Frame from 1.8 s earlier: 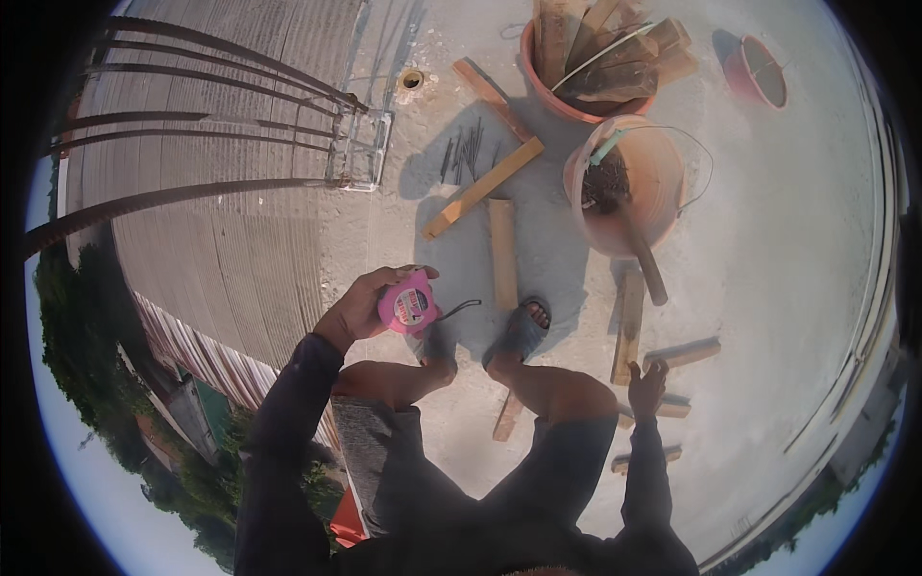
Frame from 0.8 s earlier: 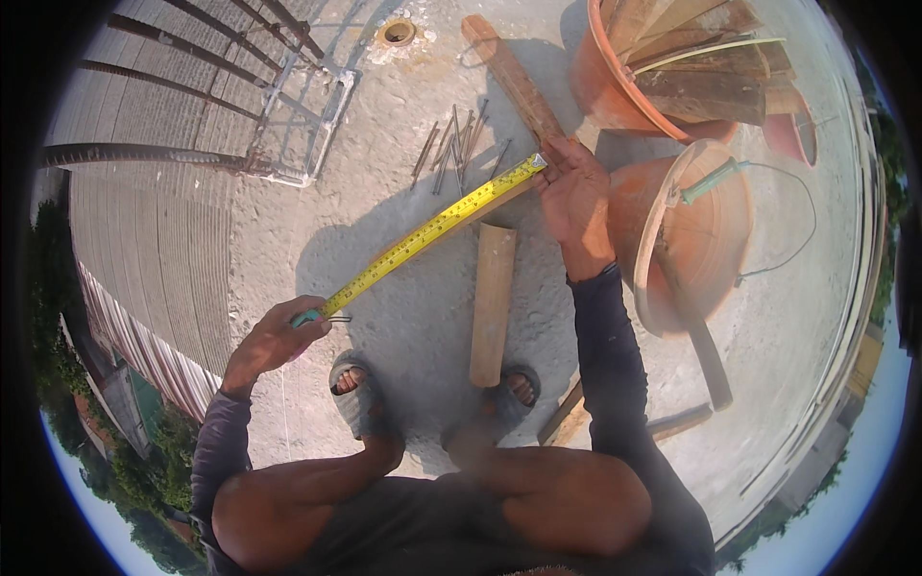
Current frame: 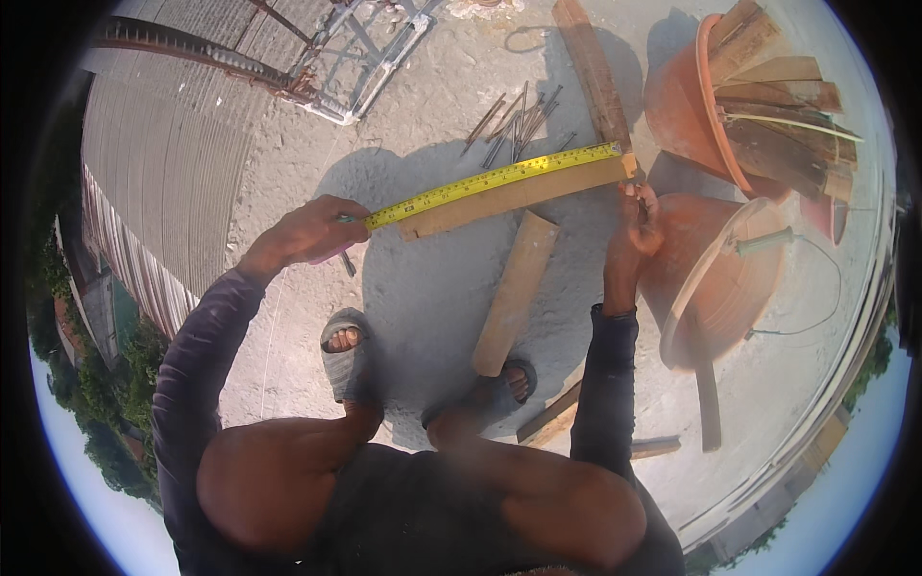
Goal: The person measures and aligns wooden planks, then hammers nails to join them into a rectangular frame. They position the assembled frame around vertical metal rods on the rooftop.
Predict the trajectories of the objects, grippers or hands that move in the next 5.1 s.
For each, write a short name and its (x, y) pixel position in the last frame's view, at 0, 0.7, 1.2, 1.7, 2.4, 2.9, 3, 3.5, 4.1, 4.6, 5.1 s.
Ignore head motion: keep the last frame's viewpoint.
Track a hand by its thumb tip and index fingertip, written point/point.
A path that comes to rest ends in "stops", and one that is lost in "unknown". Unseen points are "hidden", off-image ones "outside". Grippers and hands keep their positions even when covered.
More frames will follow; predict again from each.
pink and teal tape measure: (340, 238) (331, 238) (334, 245) (327, 271) (402, 327) (399, 339) stops
L-shaped wooden frame: (519, 196) (527, 191) (527, 191) (527, 191) (527, 191) (527, 191) (527, 191) (527, 191) (528, 186) (553, 206) (517, 215)
long pale wooden plank: (552, 415) (552, 415) (552, 415) (552, 415) (552, 415) (588, 409) (595, 427) (589, 419) (576, 430) (573, 417) (583, 431)
left hand: (364, 233)/(361, 219) (350, 234)/(351, 220) (370, 231)/(368, 224) (345, 258)/(343, 215) (387, 337)/(417, 305) (382, 237)/(379, 223) (379, 228)/(375, 218) (384, 193)/(397, 150) (413, 200)/(409, 167) (429, 205)/(433, 185) (424, 268)/(419, 231)
right hand: (629, 193)/(635, 185) (615, 207)/(625, 201) (613, 206)/(619, 199) (555, 286)/(586, 261) (530, 450)/(558, 456) (544, 430)/(568, 420) (562, 446)/(564, 424) (526, 440)/(573, 438) (532, 449)/(537, 434) (519, 435)/(547, 439) (533, 446)/(542, 440)

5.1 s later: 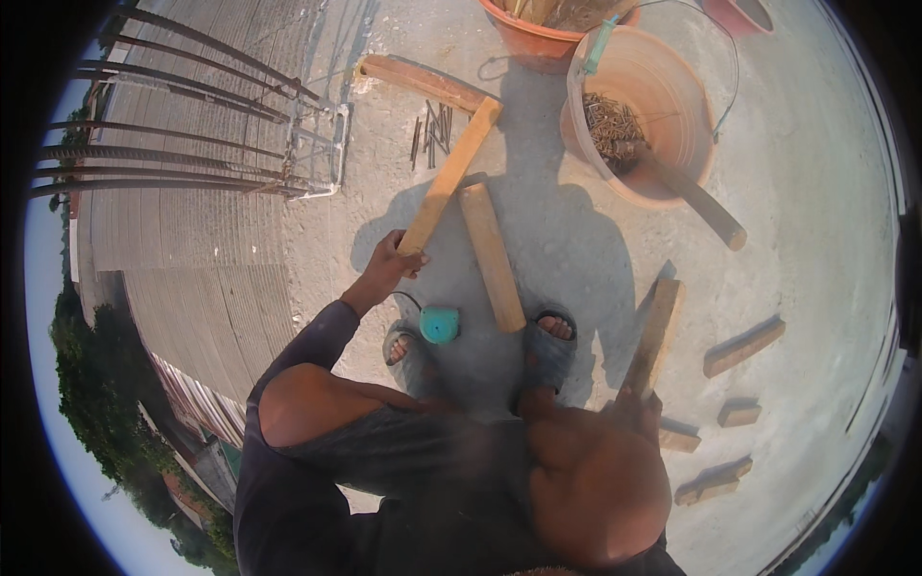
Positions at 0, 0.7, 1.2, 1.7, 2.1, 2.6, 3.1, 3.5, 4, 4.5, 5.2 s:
L-shaped wooden frame: (449, 176) (450, 203) (389, 304) (389, 322) (384, 286) (374, 264) (260, 258) (273, 267) (298, 250) (347, 263) (419, 219)
long pale wooden plank: (651, 343) (663, 336) (666, 326) (669, 333) stops
weathered wooden plank with bent nail: hidden hidden hidden hidden outside outside outside outside (460, 131) (464, 168) (508, 132)
left hand: (427, 258)/(417, 239) (400, 295)/(395, 264) (305, 353)/(313, 305) (314, 326)/(323, 275) (316, 257)/(312, 231) (310, 234)/(314, 224) (234, 171)/(267, 172) (240, 141)/(282, 141) (268, 85)/(318, 98) (409, 107)/(411, 127) (526, 92)/(492, 100)
right hand: (621, 390)/(631, 383) (644, 360)/(687, 352) (641, 347)/(684, 340) (807, 185)/(810, 170) outside outside outside outside (572, 164)/(599, 139) (478, 211)/(493, 161) (493, 171)/(510, 137)

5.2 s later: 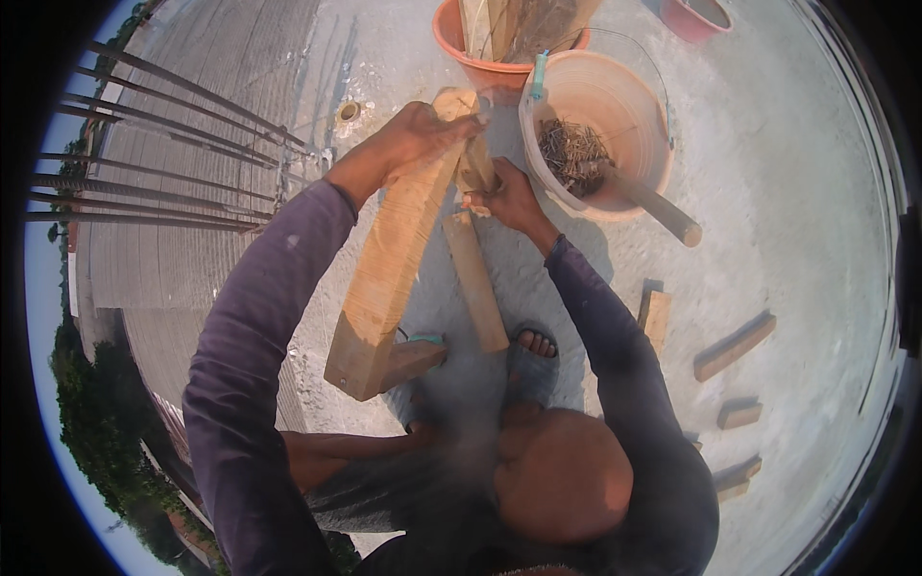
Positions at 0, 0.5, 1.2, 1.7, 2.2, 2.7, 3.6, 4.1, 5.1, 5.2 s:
L-shaped wooden frame: (393, 252) (401, 245) (371, 244) (377, 243) (387, 246) (383, 254) (408, 242) (416, 234) (421, 231) (424, 224)
weathered wooden plank with bent nail: (477, 166) (474, 163) (503, 220) (506, 210) (525, 235) (537, 236) (470, 168) (473, 160) (496, 171) (496, 169)
left hand: (479, 127)/(453, 137) (486, 126)/(460, 143) (464, 137)/(428, 151) (454, 119)/(427, 141) (463, 126)/(441, 144) (462, 130)/(435, 148) (496, 123)/(450, 151) (500, 111)/(454, 137) (487, 115)/(474, 125) (493, 114)/(478, 130)
right hand: (463, 203)/(479, 170) (460, 199)/(478, 158) (517, 248)/(548, 217) (501, 267)/(539, 244) (540, 290)/(564, 267) (557, 287)/(587, 253) (456, 162)/(465, 135) (469, 164)/(474, 127) (417, 379)/(401, 361) (420, 376)/(404, 359)

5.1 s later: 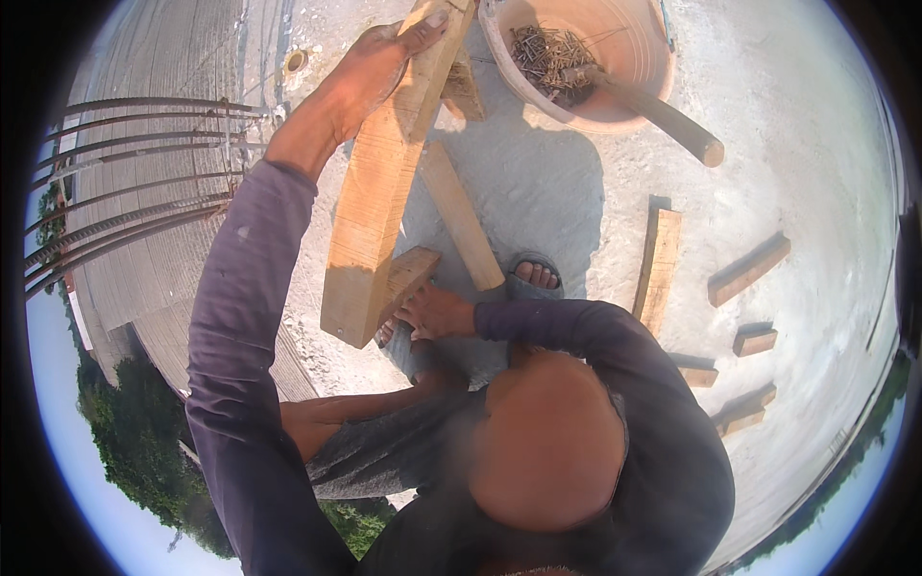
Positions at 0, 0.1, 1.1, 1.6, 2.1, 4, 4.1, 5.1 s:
pink and teal tape measure: hidden hidden (499, 126) (488, 97) (429, 113) (462, 121) (465, 122) (654, 313)
L-shaped wooden frame: (382, 173) (383, 166) (391, 181) (393, 176) (397, 183) (398, 179) (397, 180) (393, 167)
left hand: (436, 26)/(427, 42) (442, 24)/(432, 47) (442, 23)/(453, 49) stops
right hand: (415, 326)/(396, 310) (418, 322)/(399, 307) (571, 118)/(536, 88) (477, 108)/(522, 72) (466, 174)/(480, 66) (459, 162)/(461, 81) (458, 164)/(461, 81) (643, 326)/(644, 302)

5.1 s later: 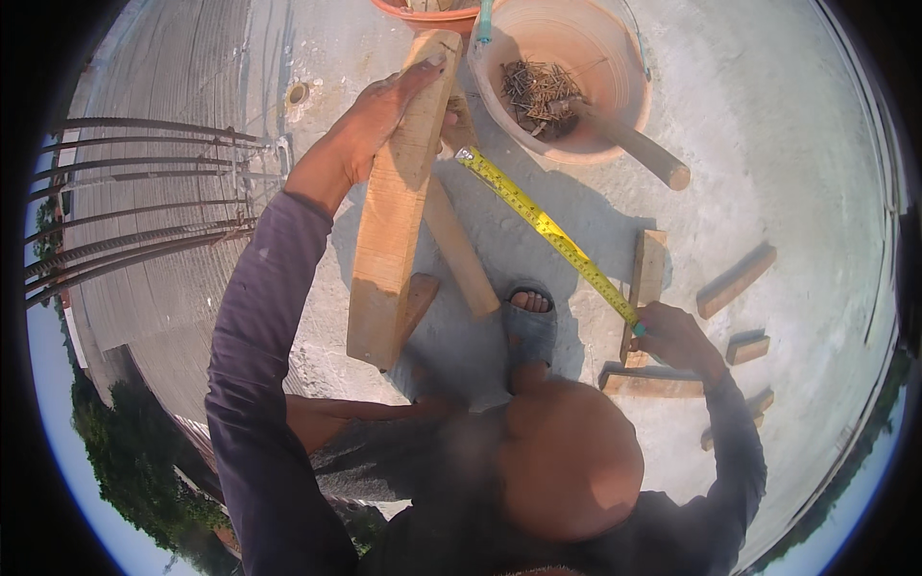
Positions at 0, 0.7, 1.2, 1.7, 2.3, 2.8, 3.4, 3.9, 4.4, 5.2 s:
pink and teal tape measure: (643, 328) (487, 185) (480, 184) (496, 222) (506, 410) (443, 421) (433, 417) (437, 411) stops
L-shaped wooden frame: (395, 202) (396, 216) (405, 219) (407, 215) (392, 224) (372, 249) (353, 246) (379, 227) (381, 227) (364, 246)
weathered wooden plank with bent nail: (457, 127) (453, 122) (451, 117) (466, 129) (459, 130) (460, 143) (462, 138) (463, 133) (467, 134) (453, 148)
left hand: (439, 65)/(445, 88) (423, 82)/(424, 105) (427, 83)/(427, 105) (449, 81)/(424, 97) (426, 78)/(419, 97) (391, 79)/(399, 89) (373, 73)/(393, 80) (404, 80)/(416, 88) (413, 91)/(417, 86) (388, 85)/(402, 85)
right hand: (634, 341)/(634, 319) (482, 153)/(456, 132) (468, 154)/(448, 132) (495, 191)/(479, 182) (479, 401)/(487, 399) (417, 419)/(433, 417) (406, 412)/(412, 405) (408, 401)/(416, 400) (411, 398)/(419, 396) (401, 409)/(416, 394)

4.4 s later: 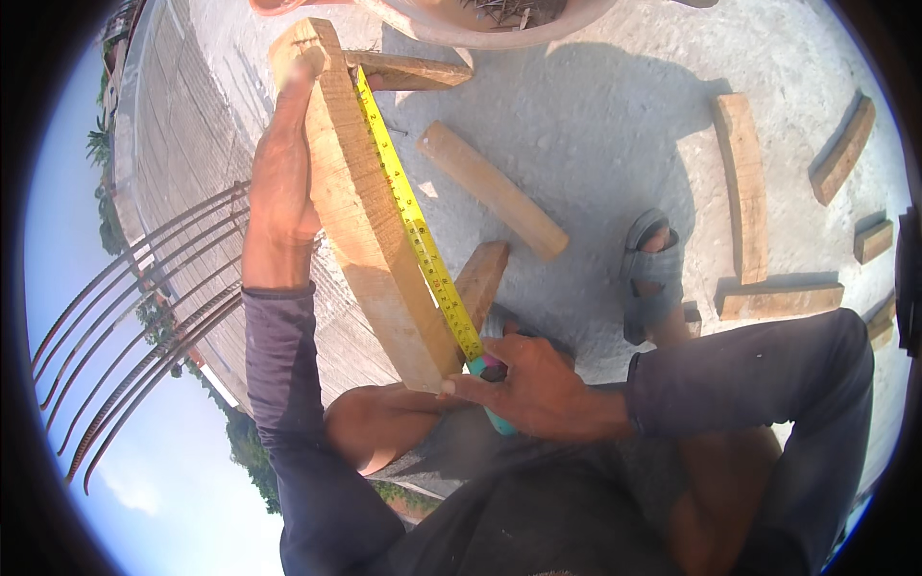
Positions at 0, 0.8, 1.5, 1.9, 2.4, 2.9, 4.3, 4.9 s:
pink and teal tape measure: (494, 386) (490, 385) (493, 376) (530, 375) (613, 285) (618, 217) (565, 402) (511, 394)
L-shaped wooden frame: (363, 213) (371, 234) (368, 216) (383, 227) (385, 220) (401, 214) (376, 212) (391, 249)
weathered wooden plank with bent nail: (409, 71) (416, 91) (413, 69) (419, 75) (379, 67) hidden (421, 69) hidden
left hand: (304, 75)/(331, 60) (291, 82)/(321, 66) (302, 76)/(338, 65) (307, 80)/(344, 66) (319, 74)/(344, 53) (330, 69)/(342, 61) (308, 76)/(347, 76) (317, 85)/(344, 70)
right hand: (454, 384)/(478, 373) (443, 399)/(477, 370) (442, 382)/(480, 371) (487, 372)/(505, 357) (578, 289)/(578, 257) (569, 220)/(572, 196) (542, 399)/(541, 385) (486, 393)/(482, 386)

